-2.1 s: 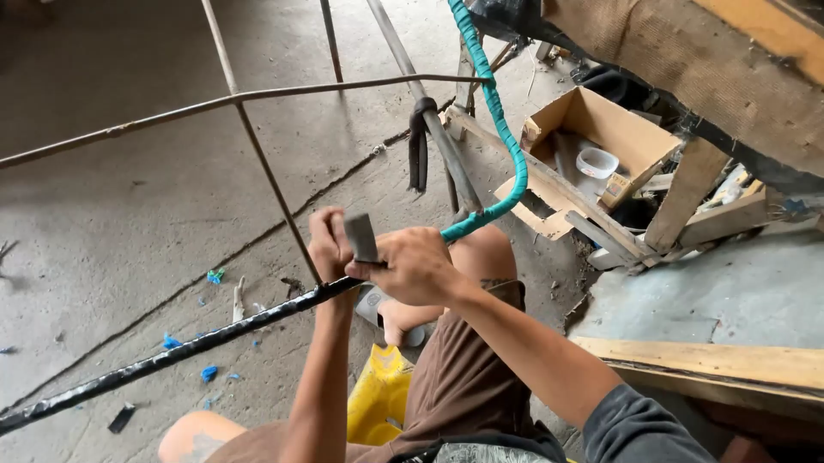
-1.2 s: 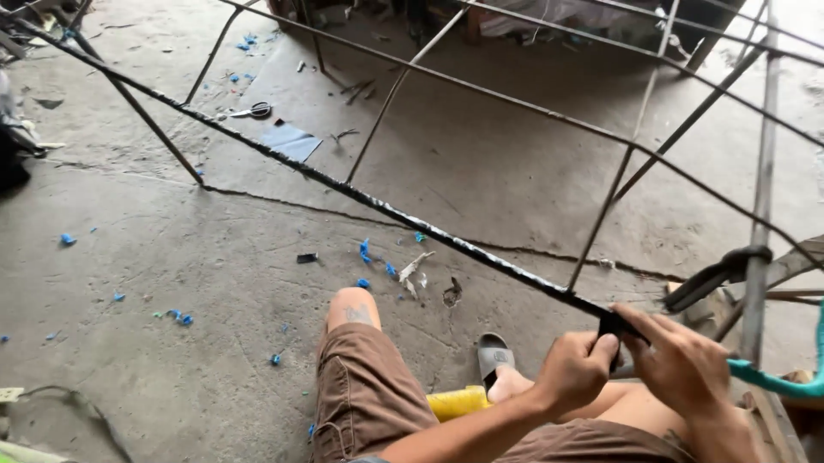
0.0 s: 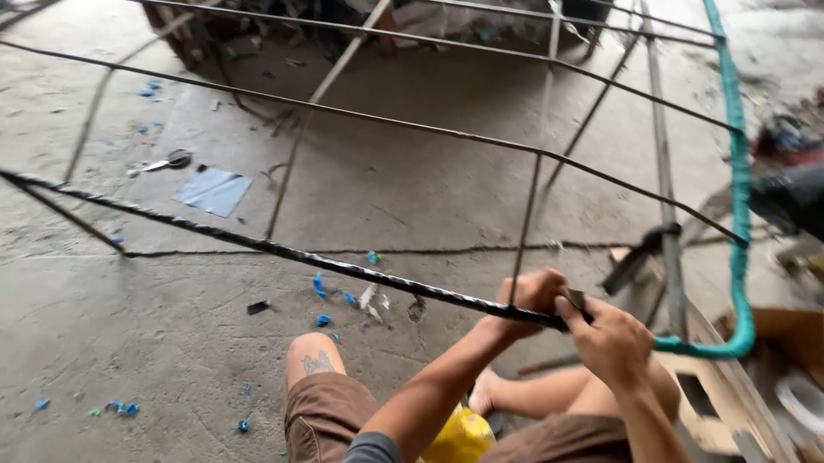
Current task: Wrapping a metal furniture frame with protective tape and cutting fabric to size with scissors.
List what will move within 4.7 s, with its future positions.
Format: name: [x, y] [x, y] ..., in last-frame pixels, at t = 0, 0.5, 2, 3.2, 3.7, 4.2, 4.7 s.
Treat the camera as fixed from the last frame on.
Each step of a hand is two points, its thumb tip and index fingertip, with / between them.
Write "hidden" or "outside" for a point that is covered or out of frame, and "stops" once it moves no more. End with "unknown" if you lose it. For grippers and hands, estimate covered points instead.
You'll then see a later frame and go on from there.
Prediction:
black vinyl wrapping strip: [575, 305] [588, 314] [569, 308] [561, 329] [560, 322] [561, 326] [552, 317]
left hand: [564, 302]/[559, 281] [578, 314]/[582, 314] [561, 296]/[572, 299] [563, 326]/[569, 348] [569, 335]/[563, 364] [566, 343]/[563, 372] [533, 318]/[528, 331]
right hand: [560, 301]/[567, 305] [591, 298]/[579, 312] [557, 323]/[556, 321] [576, 333]/[554, 305] [567, 314]/[547, 308] [542, 306]/[590, 331] [561, 312]/[576, 324]

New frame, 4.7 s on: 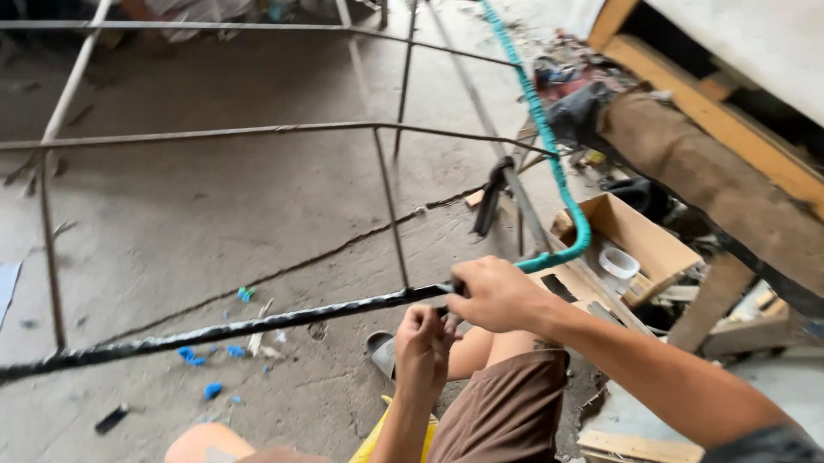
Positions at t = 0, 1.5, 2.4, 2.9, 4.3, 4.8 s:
black vinyl wrapping strip: [445, 301] [450, 288] [454, 284] [450, 288] [445, 269] [437, 290]
left hand: [430, 308]/[430, 321] [434, 290]/[440, 276] [451, 303]/[434, 283] [441, 302]/[422, 288] [433, 294]/[418, 283] [421, 294]/[411, 288]
right hand: [452, 296]/[468, 300] [446, 280]/[441, 277] [461, 281]/[460, 282] [459, 280]/[458, 288] [447, 276]/[437, 260] [446, 281]/[453, 291]

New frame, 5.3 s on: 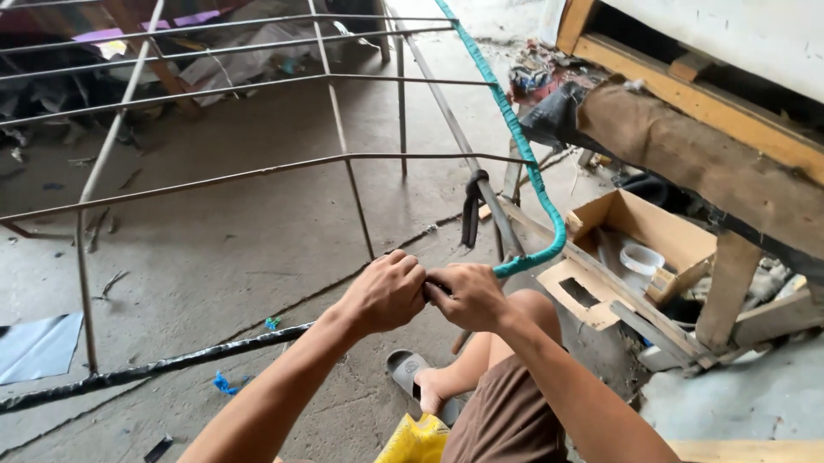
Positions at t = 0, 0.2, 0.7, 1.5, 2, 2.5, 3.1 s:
left hand: [427, 291]/[411, 287] [426, 301]/[411, 299] [424, 295]/[411, 295] [422, 284]/[412, 277] [405, 288]/[404, 280] [422, 290]/[407, 293] [414, 293]/[396, 294]
right hand: [427, 287]/[436, 295] [425, 289]/[430, 294] [426, 283]/[436, 295] [427, 303]/[429, 292] [421, 305]/[421, 291] [427, 304]/[428, 294] [417, 314]/[432, 302]

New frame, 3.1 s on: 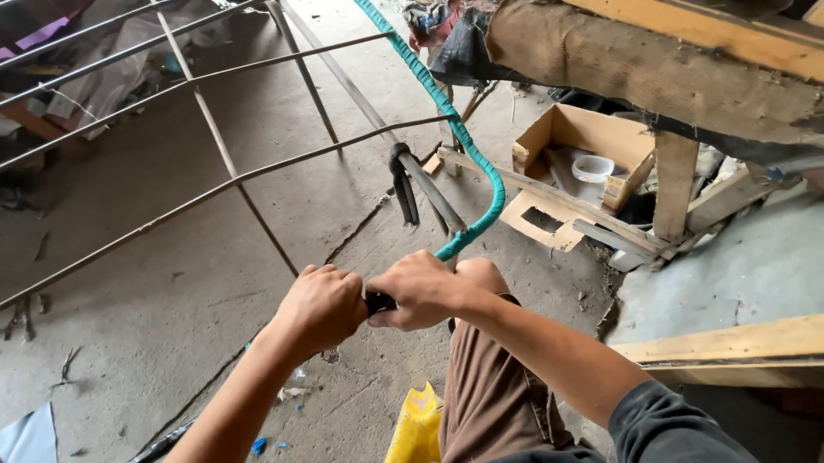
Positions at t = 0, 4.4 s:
black vinyl wrapping strip: [377, 302] [391, 272]

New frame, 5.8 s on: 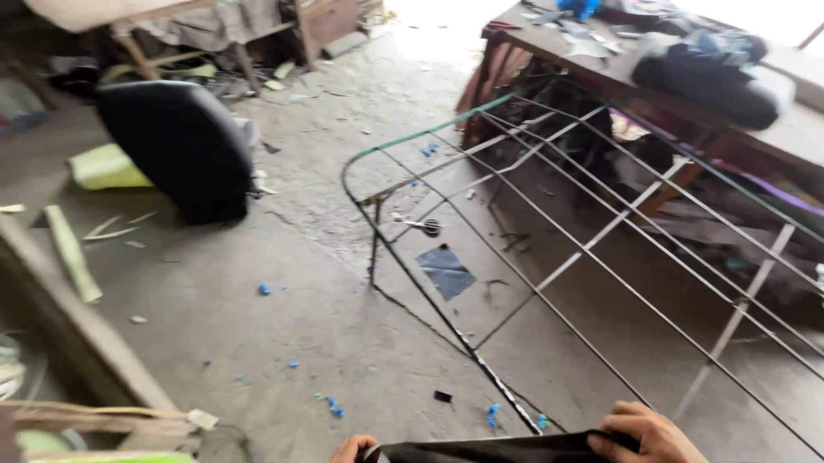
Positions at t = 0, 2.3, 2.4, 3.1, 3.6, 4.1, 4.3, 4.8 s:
large scissors with dark red handles: [420, 225] [420, 225] [420, 225] [426, 243] [406, 168] [438, 76] [455, 28] outside
grey and black vinyl fabric sheet: [496, 450] [335, 82] [338, 114] [348, 129] [353, 138] [428, 39] [462, 15] [507, 4]
right hand: [591, 441]/[614, 450] [345, 90]/[346, 94] [365, 101]/[367, 105] [414, 243]/[414, 252] [405, 177]/[403, 178] unknown

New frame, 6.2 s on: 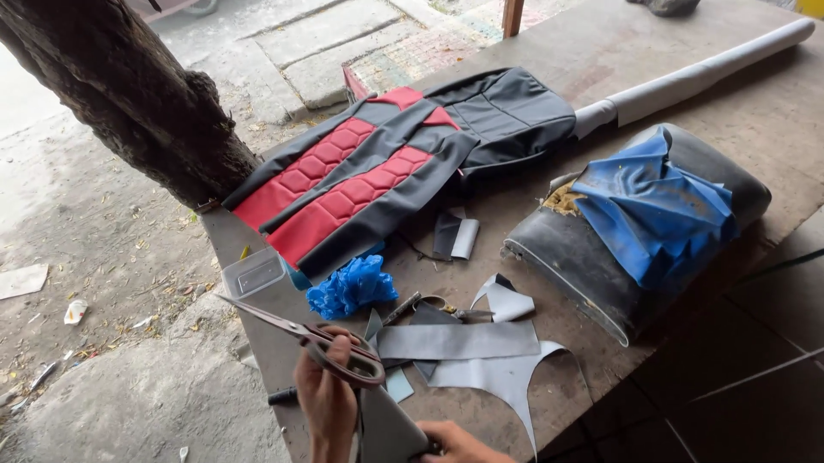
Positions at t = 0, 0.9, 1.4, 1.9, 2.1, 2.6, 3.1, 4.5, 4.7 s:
large scissors with dark red handles: [315, 340] outside outside [396, 453] [405, 425] [382, 407] outside outside outside
grey and black vinyl fabric sheet: [386, 427] [392, 420] [483, 385] [549, 420] [553, 425] outside [424, 354] [439, 415] [445, 418]
left hand: [342, 340]/[352, 341] outside outside outside [418, 455]/[406, 445] [396, 449]/[380, 435] outside outside outside
right hand: [406, 459]/[395, 445] [485, 410]/[508, 400] [557, 337]/[566, 334] [640, 400]/[651, 396] [642, 422]/[689, 408] [416, 450]/[409, 432] [530, 287]/[549, 285] outside/[559, 449] outside/[562, 448]

